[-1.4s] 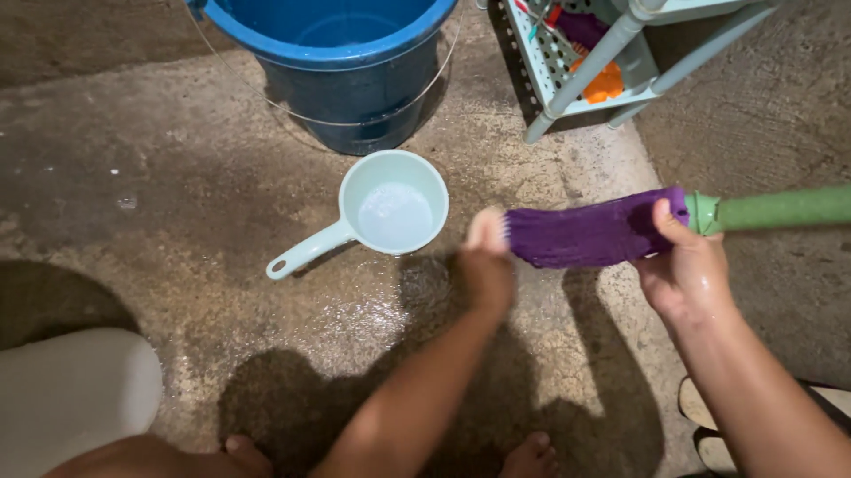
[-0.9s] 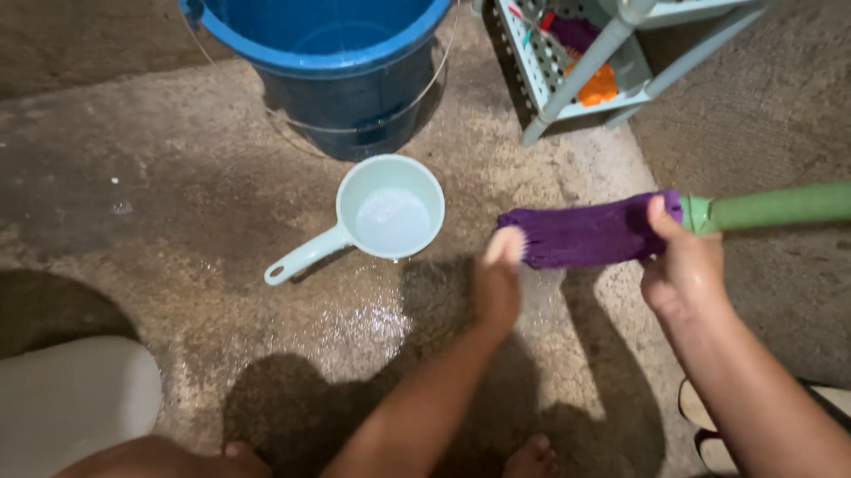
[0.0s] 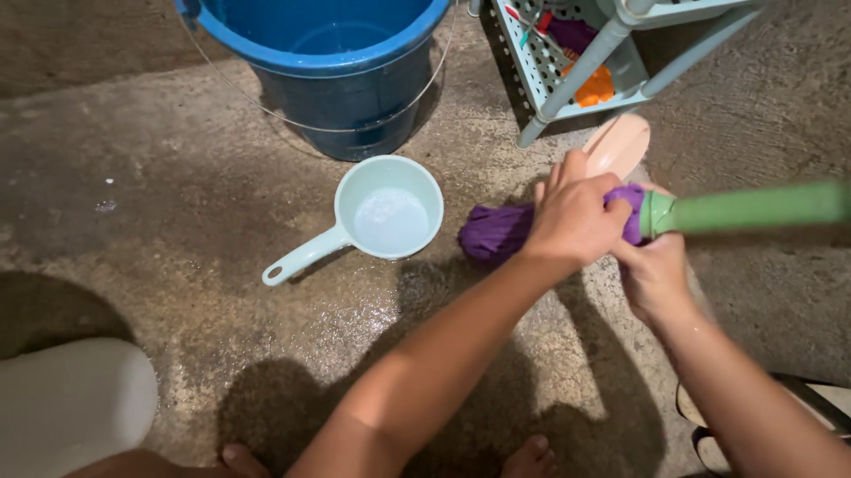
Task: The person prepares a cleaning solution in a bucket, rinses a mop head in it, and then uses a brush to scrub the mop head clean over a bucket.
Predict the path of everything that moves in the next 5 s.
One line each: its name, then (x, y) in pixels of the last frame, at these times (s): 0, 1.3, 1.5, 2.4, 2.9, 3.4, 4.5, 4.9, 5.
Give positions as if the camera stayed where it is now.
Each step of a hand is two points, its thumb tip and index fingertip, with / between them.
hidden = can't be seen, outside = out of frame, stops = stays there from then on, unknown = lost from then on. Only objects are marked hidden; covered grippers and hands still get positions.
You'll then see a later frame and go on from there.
purple mop with green handle grip: (653, 214) (620, 211) (622, 213) (629, 212) (627, 216) (626, 226) (634, 209) stops
peach scrub brush: (613, 151) (413, 227) (444, 194) (559, 192) (468, 218) (467, 222) (538, 219) (572, 192) (570, 203)
left hand: (625, 204)/(618, 190) (412, 215)/(405, 212) (445, 197)/(438, 203) (550, 223)/(528, 191) (485, 218)/(472, 184) (490, 220)/(477, 187) (537, 243)/(514, 198) (557, 220)/(537, 175) (579, 230)/(548, 185)
right hand: (599, 234)/(637, 182) (577, 224)/(600, 197) (582, 223)/(610, 195) (596, 227)/(616, 205) (593, 235)/(620, 200) (593, 230)/(618, 211) (604, 206)/(605, 200) stops

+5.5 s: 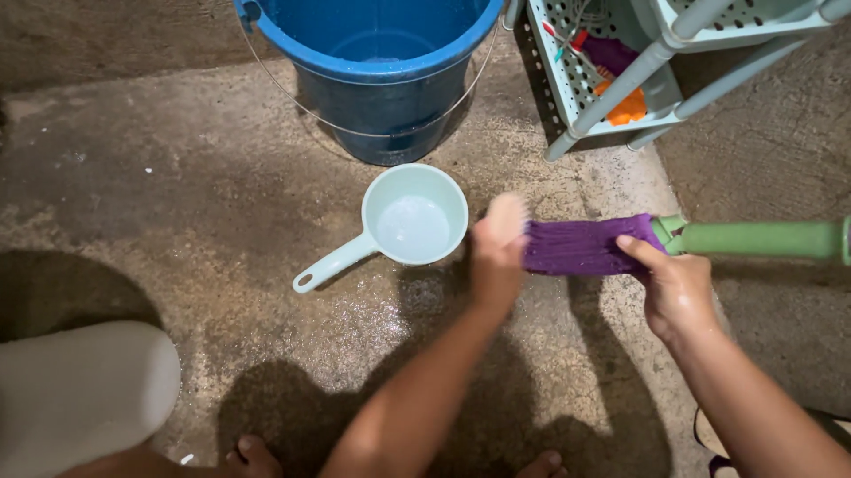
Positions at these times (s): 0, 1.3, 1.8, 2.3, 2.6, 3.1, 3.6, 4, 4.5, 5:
purple mop with green handle grip: (662, 235) (659, 231) (663, 230) (656, 233) (667, 241) (663, 223) (662, 230) (688, 243) (683, 245) (692, 244)
peach scrub brush: (505, 222) (581, 226) (515, 227) (498, 244) (633, 216) (517, 211) (637, 173) (647, 143) (508, 232) (596, 223)
left hand: (526, 238)/(502, 218) (582, 249)/(563, 232) (538, 239)/(523, 224) (519, 243)/(504, 234) (634, 238)/(616, 225) (545, 250)/(519, 210) (637, 223)/(625, 189) (670, 195)/(639, 137) (530, 237)/(500, 219) (596, 240)/(591, 201)
right hand: (625, 241)/(641, 227) (635, 255)/(633, 234) (639, 255)/(639, 235) (637, 260)/(651, 226) (637, 264)/(653, 220) (636, 232)/(647, 221) (624, 266)/(634, 235) (643, 258)/(659, 236) (651, 263)/(675, 239) (662, 264)/(688, 230)

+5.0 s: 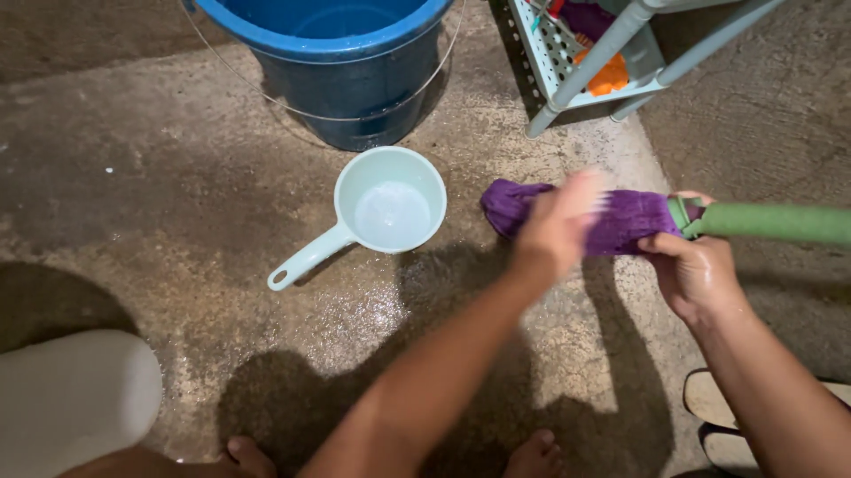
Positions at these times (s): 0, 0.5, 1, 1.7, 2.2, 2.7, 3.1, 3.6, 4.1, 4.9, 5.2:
purple mop with green handle grip: (679, 216) (647, 204) (611, 194) (594, 199) (639, 198) (572, 204) (633, 199) (573, 206) (616, 204) (675, 251) (681, 257)
peach scrub brush: (581, 199) (421, 162) (418, 188) hidden hidden hidden hidden hidden (393, 209) (585, 230) (507, 207)
pale mint plastic water dipper: (387, 204) (387, 204) (388, 198) (509, 266) (536, 248) (492, 245) (533, 170) (448, 203) (380, 197) stops
left hand: (582, 217)/(575, 177) (469, 216)/(440, 180) (420, 231)/(422, 223) (516, 235)/(534, 230) (571, 221)/(579, 217) (517, 224)/(523, 220) (589, 250)/(587, 235) (453, 266)/(458, 258) (411, 242)/(406, 230) (576, 253)/(575, 214) (514, 206)/(525, 190)
right hand: (649, 239)/(676, 201) (612, 226)/(630, 193) (573, 210)/(603, 181) (563, 214)/(596, 180) (567, 206)/(564, 195) (546, 214)/(547, 203) (537, 212)/(541, 197) (540, 214)/(560, 198) (578, 212)/(611, 188) (638, 255)/(673, 234) (644, 253)/(683, 242)

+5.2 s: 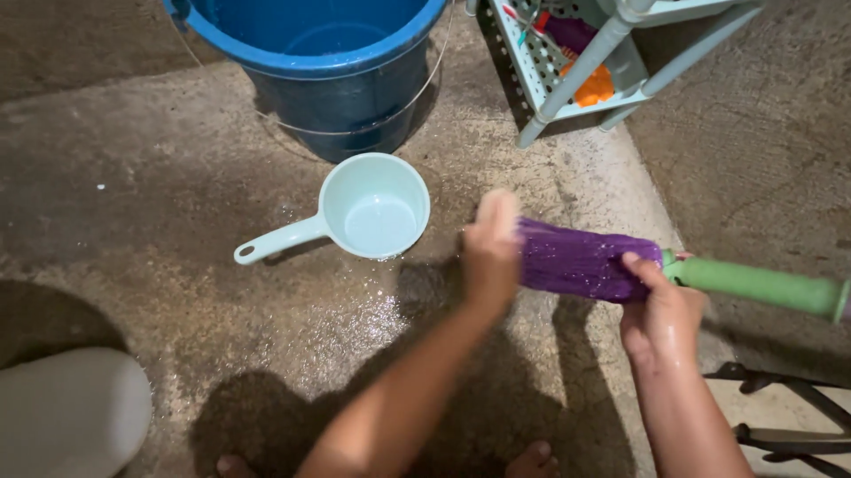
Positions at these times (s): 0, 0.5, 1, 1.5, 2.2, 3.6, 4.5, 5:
purple mop with green handle grip: (670, 266) (663, 271) (646, 266) (647, 274) (638, 254) (652, 272) (649, 272) (652, 281)
peach scrub brush: (497, 219) (488, 237) (555, 247) (611, 261) (599, 210) (594, 245) (621, 241) (527, 210)
left hand: (504, 218)/(515, 202) (500, 250)/(510, 211) (544, 266)/(543, 225) (599, 285)/(608, 244) (610, 295)/(606, 236) (575, 282)/(612, 263) (599, 249)/(603, 229) (542, 237)/(534, 209)
right hand: (634, 263)/(671, 251) (637, 272)/(668, 245) (672, 245)/(663, 246) (670, 245)/(655, 247) (663, 242)/(654, 243) (633, 289)/(654, 245) (637, 287)/(662, 255) (638, 296)/(658, 262)

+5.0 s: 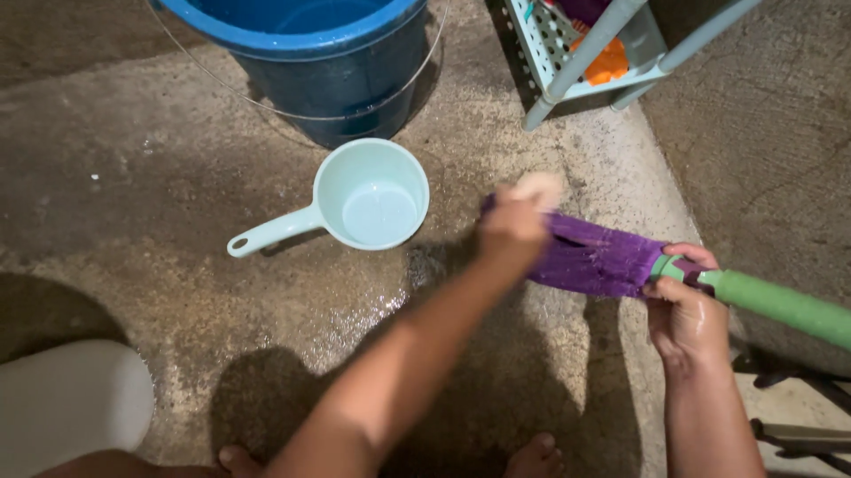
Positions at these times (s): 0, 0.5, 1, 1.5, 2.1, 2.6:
purple mop with green handle grip: (668, 270) (660, 276) (664, 258) (662, 256) (665, 257) (666, 229)
peach scrub brush: (535, 194) (511, 192) (567, 216) (612, 244) (548, 203) (639, 162)
left hand: (550, 223)/(542, 192) (515, 192)/(507, 183) (559, 244)/(572, 214) (591, 254)/(586, 231) (559, 255)/(562, 208) (628, 238)/(627, 213)
right hand: (652, 286)/(675, 249) (649, 289)/(668, 254) (649, 276)/(675, 242) (646, 272)/(677, 240) (645, 261)/(672, 240) (633, 249)/(667, 197)

